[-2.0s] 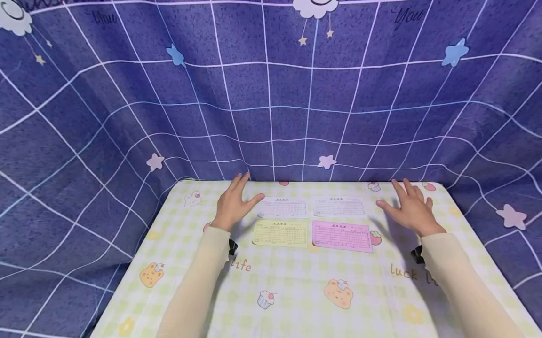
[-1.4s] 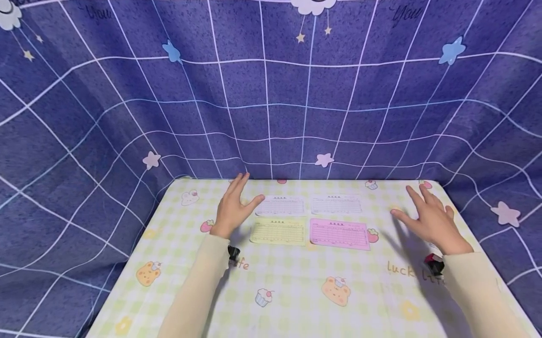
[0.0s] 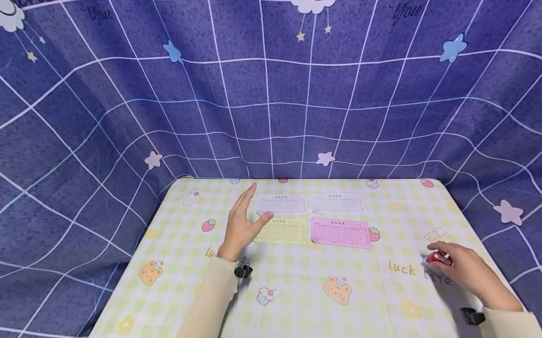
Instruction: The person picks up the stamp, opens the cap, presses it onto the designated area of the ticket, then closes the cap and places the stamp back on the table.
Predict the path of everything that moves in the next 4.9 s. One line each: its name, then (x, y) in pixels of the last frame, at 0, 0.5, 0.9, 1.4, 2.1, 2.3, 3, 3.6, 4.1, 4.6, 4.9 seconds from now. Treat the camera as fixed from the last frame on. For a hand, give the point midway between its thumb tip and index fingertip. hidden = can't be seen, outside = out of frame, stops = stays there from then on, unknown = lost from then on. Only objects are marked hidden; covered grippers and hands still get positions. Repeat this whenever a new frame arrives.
red stamp with pale blue base: (437, 259) (436, 257) (429, 242) (414, 225) (381, 225) (372, 228) (353, 235) (342, 243) (337, 248) stops
left hand: (257, 197) (264, 207) (268, 212) (270, 216) (283, 224) (288, 228) (307, 241) (314, 243) (322, 249) stops
right hand: (423, 257) (425, 254) (421, 239) (405, 224) (373, 225) (363, 229) (348, 238) (336, 246) (329, 251) stops

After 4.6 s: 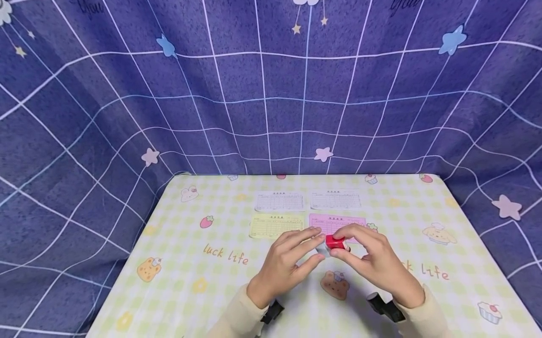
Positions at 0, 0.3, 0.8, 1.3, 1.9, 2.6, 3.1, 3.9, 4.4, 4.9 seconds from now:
left hand: (319, 247) (317, 245) (313, 246) (309, 248) (309, 247) (308, 246) (308, 245) (307, 243) (307, 239) (308, 238)

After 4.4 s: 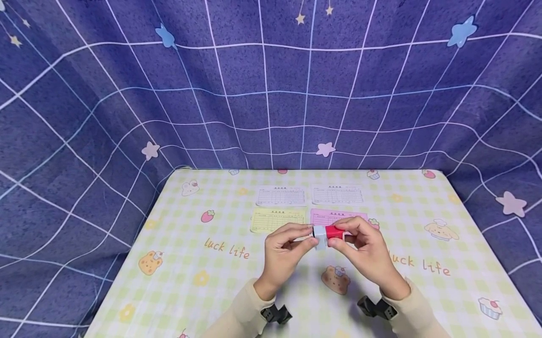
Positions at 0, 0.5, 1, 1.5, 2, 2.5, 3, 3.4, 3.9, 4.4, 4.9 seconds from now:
red stamp with pale blue base: (330, 233) (331, 231) (332, 231) (334, 230) (336, 226) (338, 224) stops
pale blue stamp cap: (313, 234) (314, 232) (312, 232) (311, 230) (293, 216) (269, 202) (249, 194) (237, 192) (225, 193) (223, 198) (223, 204)
left hand: (309, 236) (310, 235) (309, 234) (305, 231) (288, 218) (264, 206) (245, 199) (232, 194) (220, 194) (221, 198) (222, 205)
right hand: (327, 237) (328, 235) (328, 234) (331, 234) (332, 231) (334, 227) (336, 225) stops

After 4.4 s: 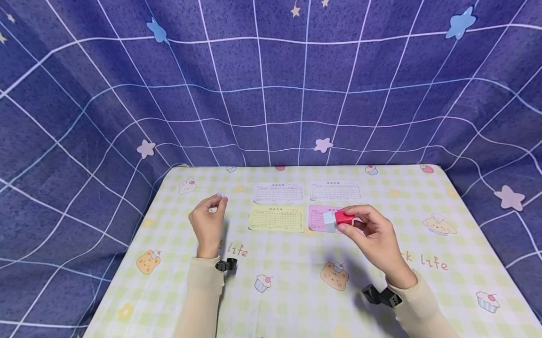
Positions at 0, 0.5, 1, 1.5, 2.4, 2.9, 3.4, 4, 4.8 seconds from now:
red stamp with pale blue base: (340, 219) (339, 219) (339, 219) (339, 219) (339, 218) (345, 216) (358, 208) (370, 203) (373, 201)
pale blue stamp cap: (220, 196) (220, 202) (218, 212) hidden hidden hidden hidden hidden (223, 218)
left hand: (218, 197) (219, 203) (221, 209) (219, 213) (219, 218) (219, 217) (221, 207) (248, 194) (299, 205)
right hand: (336, 221) (336, 221) (336, 221) (336, 221) (336, 221) (342, 218) (354, 211) (368, 206) (370, 203)

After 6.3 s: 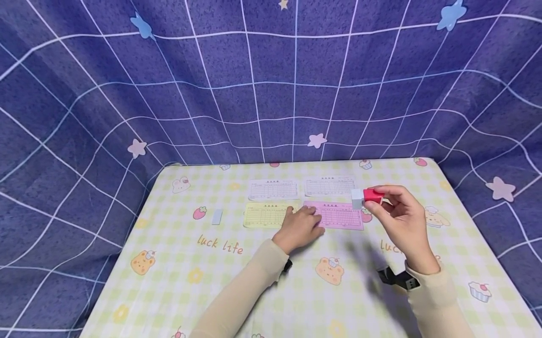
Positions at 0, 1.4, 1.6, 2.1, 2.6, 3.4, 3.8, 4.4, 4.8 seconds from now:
red stamp with pale blue base: (368, 196) (358, 208) (358, 208) (358, 210) (357, 215) (358, 218) stops
right hand: (365, 198) (352, 206) (352, 208) (350, 211) (347, 215) (347, 219) stops

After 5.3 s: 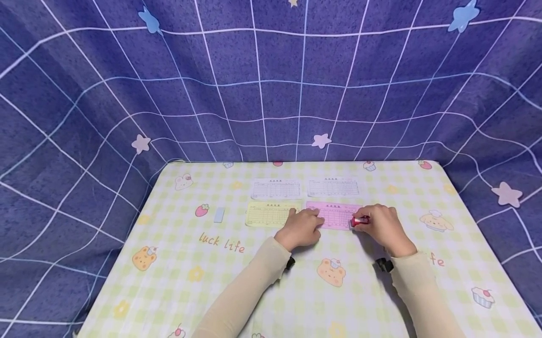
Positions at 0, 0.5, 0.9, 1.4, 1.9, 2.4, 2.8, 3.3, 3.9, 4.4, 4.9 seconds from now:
red stamp with pale blue base: (360, 222) (360, 221) (361, 222) (361, 222) (361, 221) (365, 210) (383, 203) (406, 198) (417, 193) stops
left hand: (316, 226) (316, 225) (316, 225) (316, 225) (315, 224) (315, 225) (315, 223) (315, 220) (307, 205) (314, 196) (318, 198)
right hand: (349, 225) (349, 224) (348, 223) (348, 223) (348, 223) (354, 210) (376, 202) (401, 196) (414, 193) stops

